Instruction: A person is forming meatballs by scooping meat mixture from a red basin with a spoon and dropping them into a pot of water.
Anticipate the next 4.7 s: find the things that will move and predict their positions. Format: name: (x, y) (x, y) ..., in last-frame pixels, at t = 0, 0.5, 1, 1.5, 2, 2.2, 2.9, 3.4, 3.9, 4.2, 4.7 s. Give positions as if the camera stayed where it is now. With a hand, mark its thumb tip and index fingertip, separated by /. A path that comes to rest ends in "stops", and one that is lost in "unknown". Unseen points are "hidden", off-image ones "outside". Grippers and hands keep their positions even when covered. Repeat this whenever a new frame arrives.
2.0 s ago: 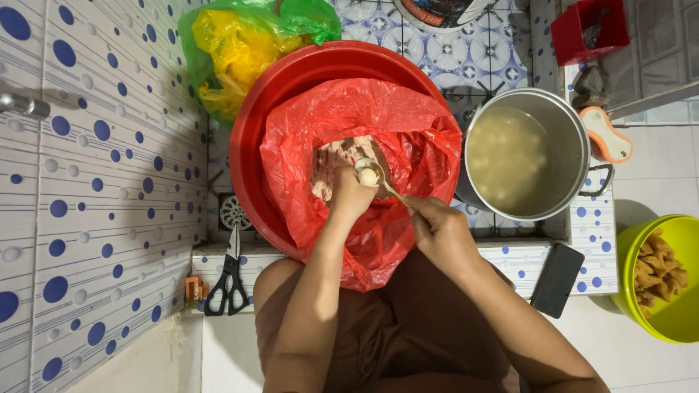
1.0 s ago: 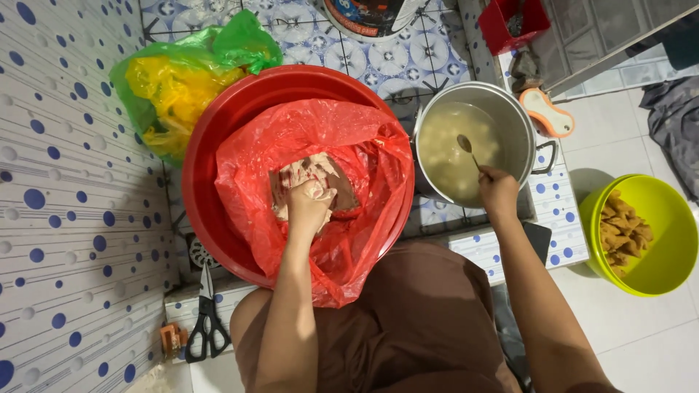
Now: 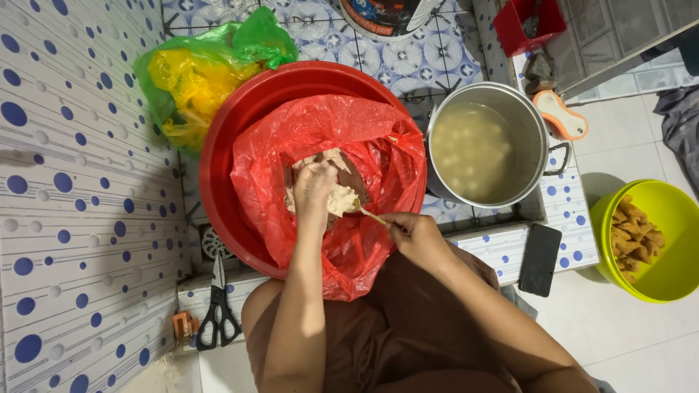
gold metal spoon: (371, 215) (374, 206) (411, 215) (411, 208) stops
pale meatball: hidden hidden (316, 182) (325, 181) (327, 182) (329, 183) (329, 187) (331, 187) stops
pale meat paste: (325, 183) (318, 176) (320, 173) (318, 177) (312, 182) stops
left hand: (334, 167)/(329, 166) (337, 170)/(331, 168) (348, 180)/(329, 185) (353, 178)/(340, 171) (348, 173)/(343, 182) (352, 180)/(346, 176) (348, 179)/(344, 185) (362, 186)/(343, 190) (362, 190)/(347, 182) (361, 188)/(344, 196) (364, 191)/(348, 181)
right hand: (391, 229)/(381, 221) (404, 228)/(396, 218) (429, 241)/(424, 230) (426, 234)/(422, 223) stops

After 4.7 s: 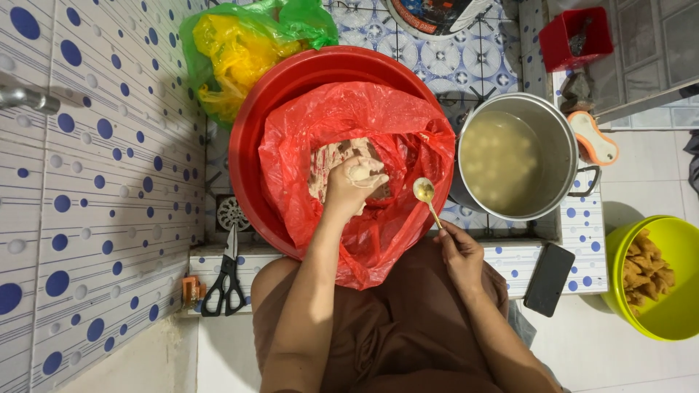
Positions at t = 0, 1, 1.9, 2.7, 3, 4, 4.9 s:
gold metal spoon: (430, 205) (390, 172) (399, 195) (509, 154) (416, 195) (417, 206) (426, 200)
pale meatball: (359, 174) (361, 175) (386, 180) hidden hidden hidden hidden
pale meatball: hidden hidden hidden hidden hidden (339, 167) (353, 172)
pale meat paste: (333, 164) (333, 167) (336, 165) (341, 162) (350, 170) (346, 159) (341, 160)
left hand: (389, 179)/(374, 167) (386, 185)/(371, 174) (372, 185)/(368, 181) (371, 176)/(362, 181) (380, 167)/(353, 173) (367, 160)/(354, 157) (381, 174)/(366, 174)
right hand: (443, 232)/(440, 222) (420, 202)/(407, 190) (425, 220)/(416, 210) (517, 180)/(514, 175) (442, 218)/(436, 215) (438, 232)/(432, 223) (439, 228)/(435, 218)

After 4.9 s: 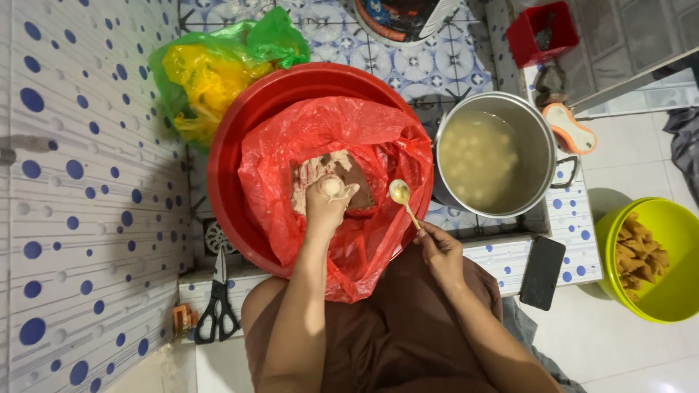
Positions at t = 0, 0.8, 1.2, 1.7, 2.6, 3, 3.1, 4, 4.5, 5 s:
pale meatball: (331, 187) (335, 189) (335, 188) (345, 189) (337, 195) (341, 195) (340, 195) (339, 194) (341, 188) (344, 192)
pale meat paste: (318, 176) (317, 179) (336, 176) (347, 175) (316, 181) stops
left hand: (359, 185)/(345, 187) (362, 189)/(349, 192) (354, 178)/(350, 181) (366, 190)/(355, 193) (363, 190)/(356, 192) (368, 197)/(355, 195) (365, 195)/(352, 200) (368, 188)/(358, 191) (373, 190)/(355, 189) (371, 199)/(355, 185)

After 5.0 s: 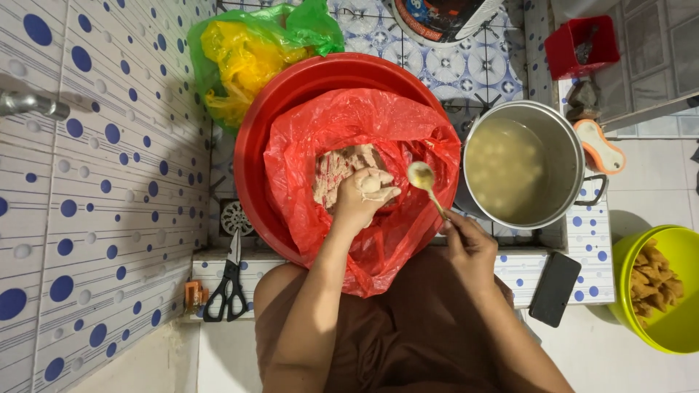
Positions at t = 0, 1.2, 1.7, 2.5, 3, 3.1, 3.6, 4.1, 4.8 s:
gold metal spoon: (429, 191) (493, 183) (495, 167) (404, 217) (417, 211) (415, 218) (426, 204) stops
pale meatball: (370, 183) (485, 167) hidden hidden hidden hidden hidden hidden hidden
pale meat paste: (341, 170) (345, 170) (346, 169) (354, 178) (344, 176) (346, 177) (347, 176) (344, 171) (344, 171)
left hand: (397, 193)/(382, 177) (376, 190)/(369, 193) (375, 182)/(363, 191) (397, 194)/(395, 193) (364, 168)/(357, 168) (370, 173)/(359, 172) (366, 172)/(369, 188) (388, 189)/(374, 190) (386, 192)/(376, 189)
right hand: (444, 223)/(441, 212) (504, 211)/(501, 203) (497, 196)/(495, 188) (421, 226)/(410, 220) (445, 237)/(435, 229) (439, 244)/(431, 235) (439, 233)/(437, 222) stops

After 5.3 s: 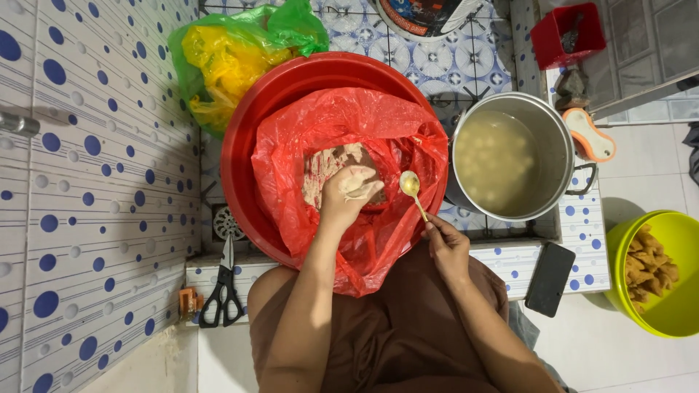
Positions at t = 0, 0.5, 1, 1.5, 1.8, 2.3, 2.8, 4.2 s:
gold metal spoon: (416, 199) (416, 199) (417, 198) (416, 198) (417, 198) (417, 198) (401, 189) (499, 173)
pale meatball: (353, 183) (353, 179) (355, 185) (353, 186) (357, 185) (356, 187) (360, 187) (490, 164)
left hand: (382, 183)/(370, 174) (381, 184)/(366, 187) (381, 190)/(365, 179) (377, 177)/(369, 187) (385, 191)/(371, 178) (381, 182)/(372, 186) (385, 196)/(369, 184) (368, 192)/(363, 195)
right hand: (429, 225)/(427, 214) (429, 226)/(426, 214) (430, 226)/(427, 215) (429, 226)/(427, 214) (430, 226)/(428, 214) (430, 226)/(428, 214) (425, 219)/(416, 206) (511, 193)/(505, 186)

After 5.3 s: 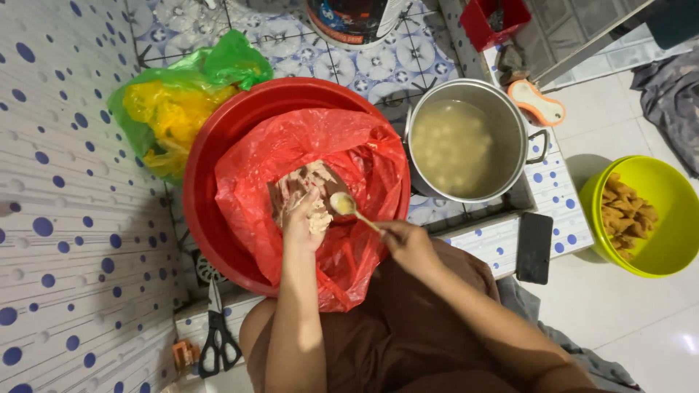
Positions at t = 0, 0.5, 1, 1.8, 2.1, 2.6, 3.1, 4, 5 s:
gold metal spoon: (357, 215) (345, 224) (349, 206) (336, 212) (384, 203) (392, 191) stops
left hand: (319, 181)/(305, 198) (306, 187)/(295, 198) (288, 183)/(310, 180) (293, 187)/(303, 190) (324, 190)/(305, 180) (335, 177)/(321, 159) (338, 192)/(336, 182) (303, 187)/(304, 183) (318, 180)/(319, 186)
right hand: (384, 234)/(376, 228) (370, 247)/(357, 236) (385, 239)/(367, 224) (377, 238)/(357, 223) (403, 230)/(395, 219) (407, 219)/(404, 207) stops

